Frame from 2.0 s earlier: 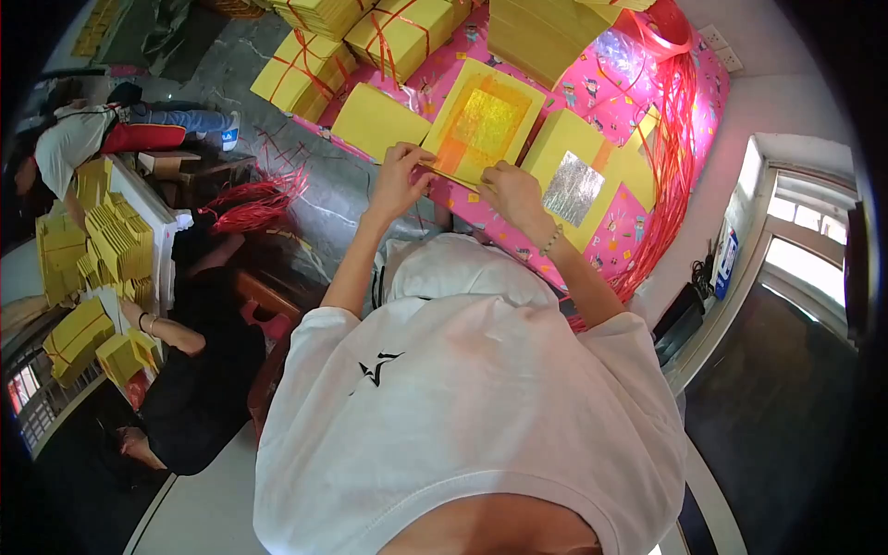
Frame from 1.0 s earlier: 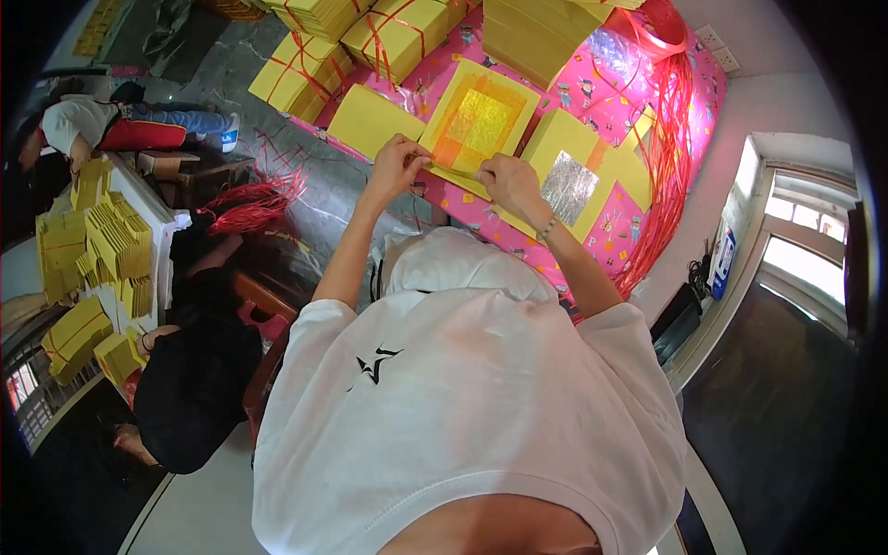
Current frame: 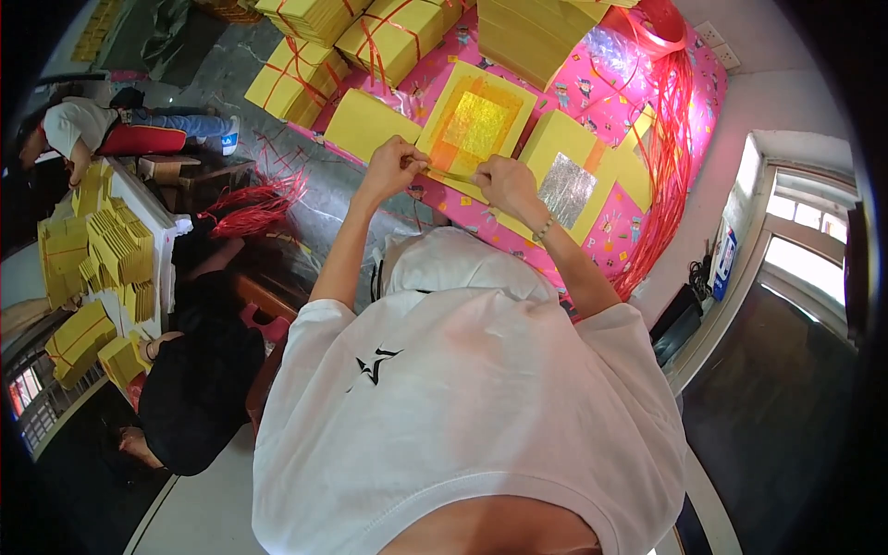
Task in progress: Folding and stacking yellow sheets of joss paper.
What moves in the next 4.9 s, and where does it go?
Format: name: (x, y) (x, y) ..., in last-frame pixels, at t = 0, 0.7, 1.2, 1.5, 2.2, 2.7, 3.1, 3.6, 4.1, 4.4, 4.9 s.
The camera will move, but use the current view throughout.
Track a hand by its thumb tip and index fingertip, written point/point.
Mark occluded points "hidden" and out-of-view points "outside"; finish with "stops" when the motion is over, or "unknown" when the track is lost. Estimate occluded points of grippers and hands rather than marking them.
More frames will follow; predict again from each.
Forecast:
yellow joss paper sheets with gold foil: (476, 125) (484, 120) (495, 138) (513, 143) (514, 148) (518, 148) (534, 159) (529, 161) (518, 147) (520, 152) (508, 166)
left hand: (422, 165)/(420, 160) (446, 153)/(459, 133) (481, 158)/(492, 140) (485, 160)/(470, 135) (493, 125)/(504, 117) (501, 122)/(510, 113) (507, 149)/(507, 119) (509, 141)/(507, 119) (505, 121)/(506, 118) (502, 132)/(500, 114) (487, 145)/(486, 125)
right hand: (477, 178)/(480, 179) (489, 156)/(504, 136) (513, 150)/(506, 125) (514, 160)/(519, 134) (532, 145)/(527, 128) (538, 144)/(534, 124) (544, 168)/(550, 138) (540, 160)/(543, 137) (533, 136)/(527, 126) (538, 145)/(527, 131) (540, 151)/(525, 144)

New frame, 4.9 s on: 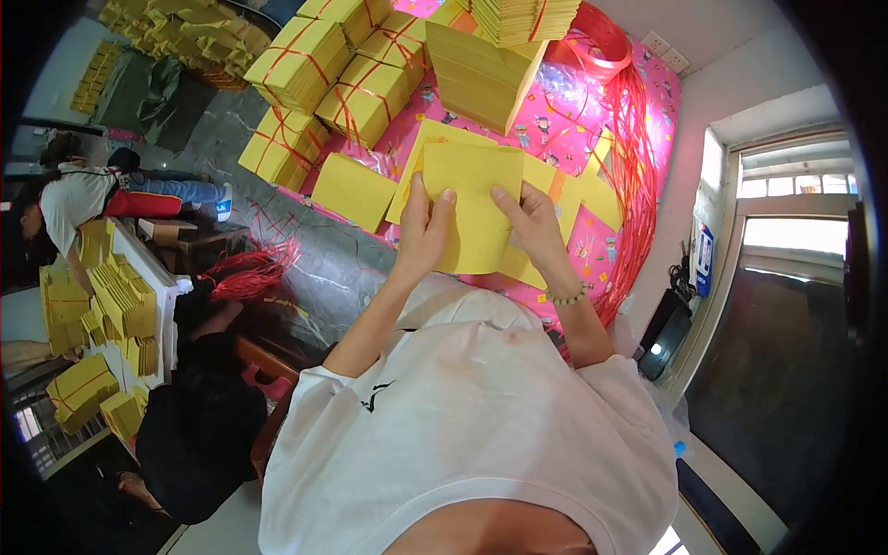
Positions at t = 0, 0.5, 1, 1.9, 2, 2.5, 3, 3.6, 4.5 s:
yellow joss paper sheets with gold foil: (470, 207) (465, 218) (458, 221) (446, 213) (446, 215) (436, 209) (425, 206) (426, 246) (356, 198)
left hand: (449, 190)/(446, 173) (446, 199)/(444, 182) (439, 199)/(440, 182) (429, 195)/(432, 177) (428, 195)/(431, 179) (417, 189)/(422, 179) (402, 192)/(403, 180) (405, 234)/(402, 213) (341, 207)/(341, 202)
right hand: (497, 188)/(484, 185) (505, 182)/(497, 182) (484, 211)/(477, 215) (467, 226)/(464, 233) (467, 228)/(463, 233) (463, 237)/(461, 243) (467, 247)/(464, 248) (456, 218)/(453, 227) (384, 195)/(394, 188)

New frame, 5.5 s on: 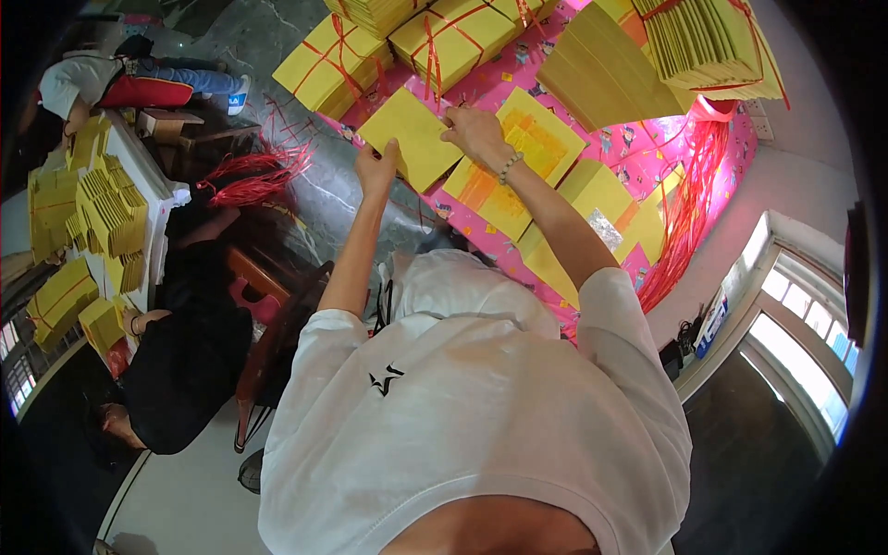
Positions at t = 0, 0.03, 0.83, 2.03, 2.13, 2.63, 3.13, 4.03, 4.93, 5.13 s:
yellow joss paper sheets with gold foil: (524, 153) (524, 153) (524, 153) (522, 168) (522, 168) (527, 169) (536, 171) (583, 210) stops
left hand: (394, 141)/(389, 140) (395, 141)/(389, 141) (391, 143)/(360, 137) (459, 183)/(452, 165) (457, 183)/(452, 166) (458, 181)/(451, 168) (481, 194)/(498, 177) (536, 195)/(530, 173) (554, 170)/(560, 148) (554, 166)/(559, 145)
right hand: (443, 136)/(452, 127) (443, 136)/(452, 127) (495, 227)/(510, 206) (504, 208)/(508, 207) (504, 208)/(509, 206) (505, 206)/(510, 208) (511, 204)/(514, 204) (560, 204)/(553, 176) (587, 189)/(577, 169) unknown

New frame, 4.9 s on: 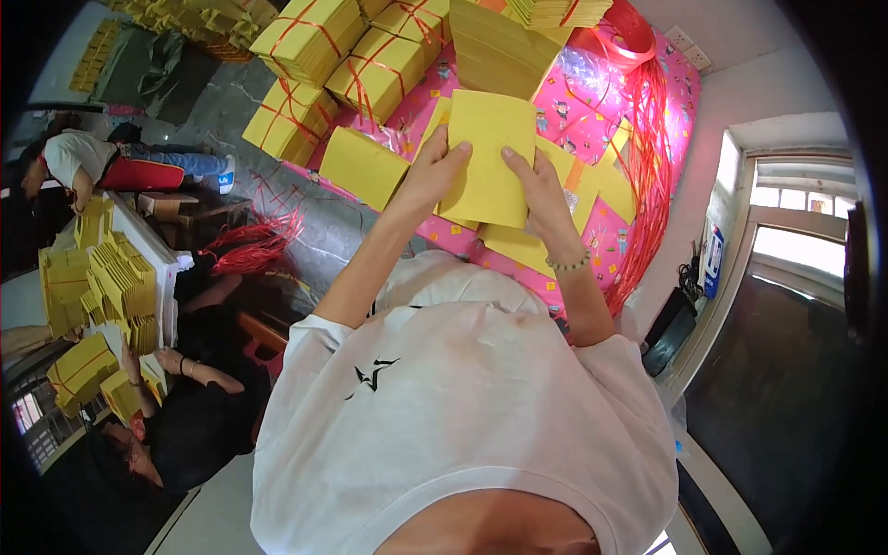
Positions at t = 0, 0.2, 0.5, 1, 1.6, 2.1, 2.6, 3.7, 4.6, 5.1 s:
yellow joss paper sheets with gold foil: (488, 158) (487, 156) (490, 158) (502, 167) (500, 171) (499, 173) (490, 182) (463, 177) (426, 182) (417, 217)
left hand: (469, 142)/(473, 125) (470, 140)/(474, 125) (473, 144)/(476, 125) (480, 167)/(474, 137) (480, 170)/(476, 139) (479, 171)/(474, 139) (471, 171)/(468, 141) (446, 163)/(451, 146) (407, 175)/(405, 157) (402, 212)/(398, 192)

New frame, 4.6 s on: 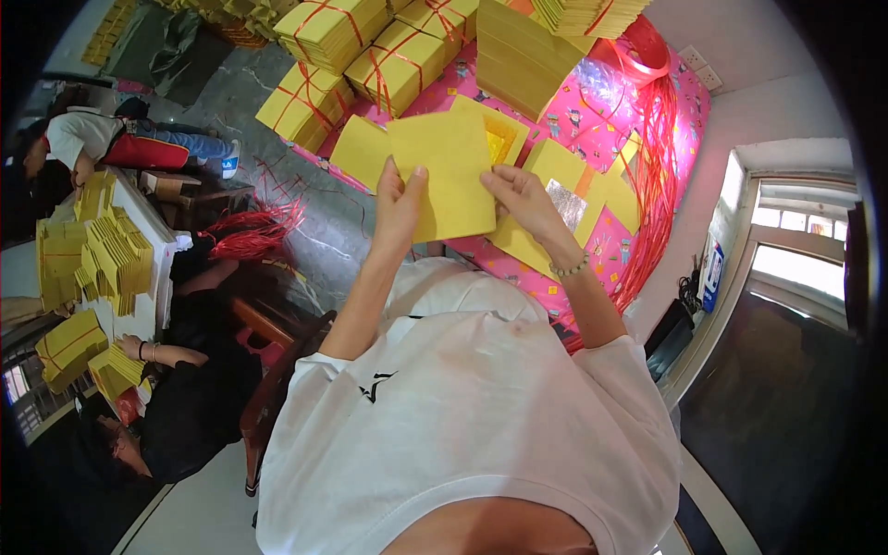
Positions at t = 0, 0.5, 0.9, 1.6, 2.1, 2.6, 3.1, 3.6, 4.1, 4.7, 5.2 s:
yellow joss paper sheets with gold foil: (443, 175) (422, 205) (381, 179) (374, 155) stops
yellow joss paper sheets with gold foil: (498, 140) (498, 140) (498, 140) (498, 140) (498, 140) (498, 140) (498, 140) (472, 154) stops
left hand: (424, 167)/(423, 150) (414, 204)/(411, 184) (372, 190)/(372, 180) (366, 166)/(363, 163) (365, 171)/(362, 166) (368, 170)/(359, 171) (371, 167)/(348, 171) (362, 169)/(334, 172) (421, 200)/(414, 179) (426, 203)/(429, 189) (427, 195)/(428, 187)
right hand: (481, 178)/(472, 185) (455, 160)/(451, 170) (419, 185)/(426, 190) (402, 150)/(411, 143) (401, 155)/(410, 145) (401, 155)/(412, 145) (438, 178)/(449, 163) (469, 220)/(475, 209) (472, 207)/(477, 206) (468, 211)/(476, 207) (468, 213)/(477, 208)

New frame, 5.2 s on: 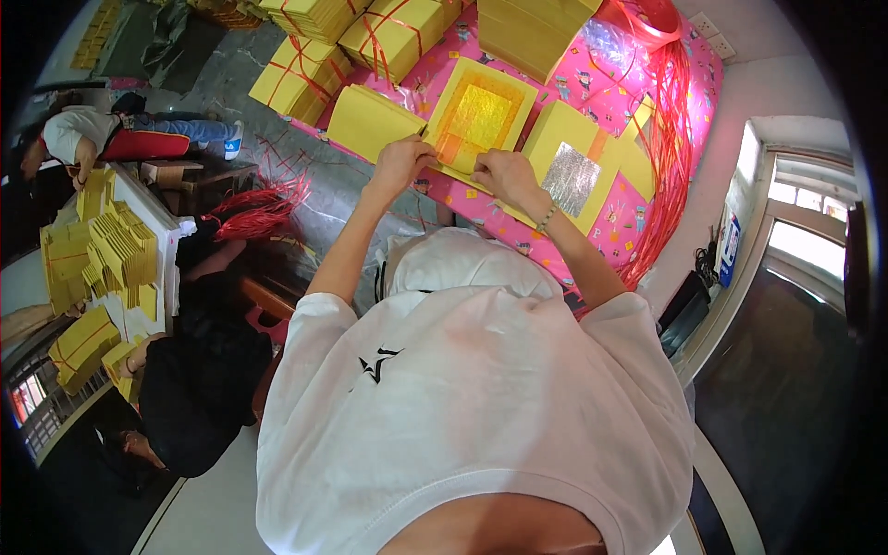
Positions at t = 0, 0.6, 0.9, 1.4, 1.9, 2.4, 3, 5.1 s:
yellow joss paper sheets with gold foil: (480, 121) (480, 119) (481, 120) (489, 106) (486, 122) (501, 127) (504, 125) (495, 145)
left hand: (432, 162)/(433, 153) (432, 163)/(431, 153) (449, 165)/(455, 154) (455, 126)/(463, 117) (481, 130)/(487, 111) (487, 136)/(468, 102) (492, 113)/(493, 94) (479, 134)/(475, 101)
right hand: (476, 179)/(485, 174) (475, 174)/(484, 171) (481, 170)/(490, 169) (511, 133)/(545, 111) (516, 125)/(497, 110) (504, 139)/(504, 116) (525, 112)/(515, 101) (546, 104)/(535, 117)

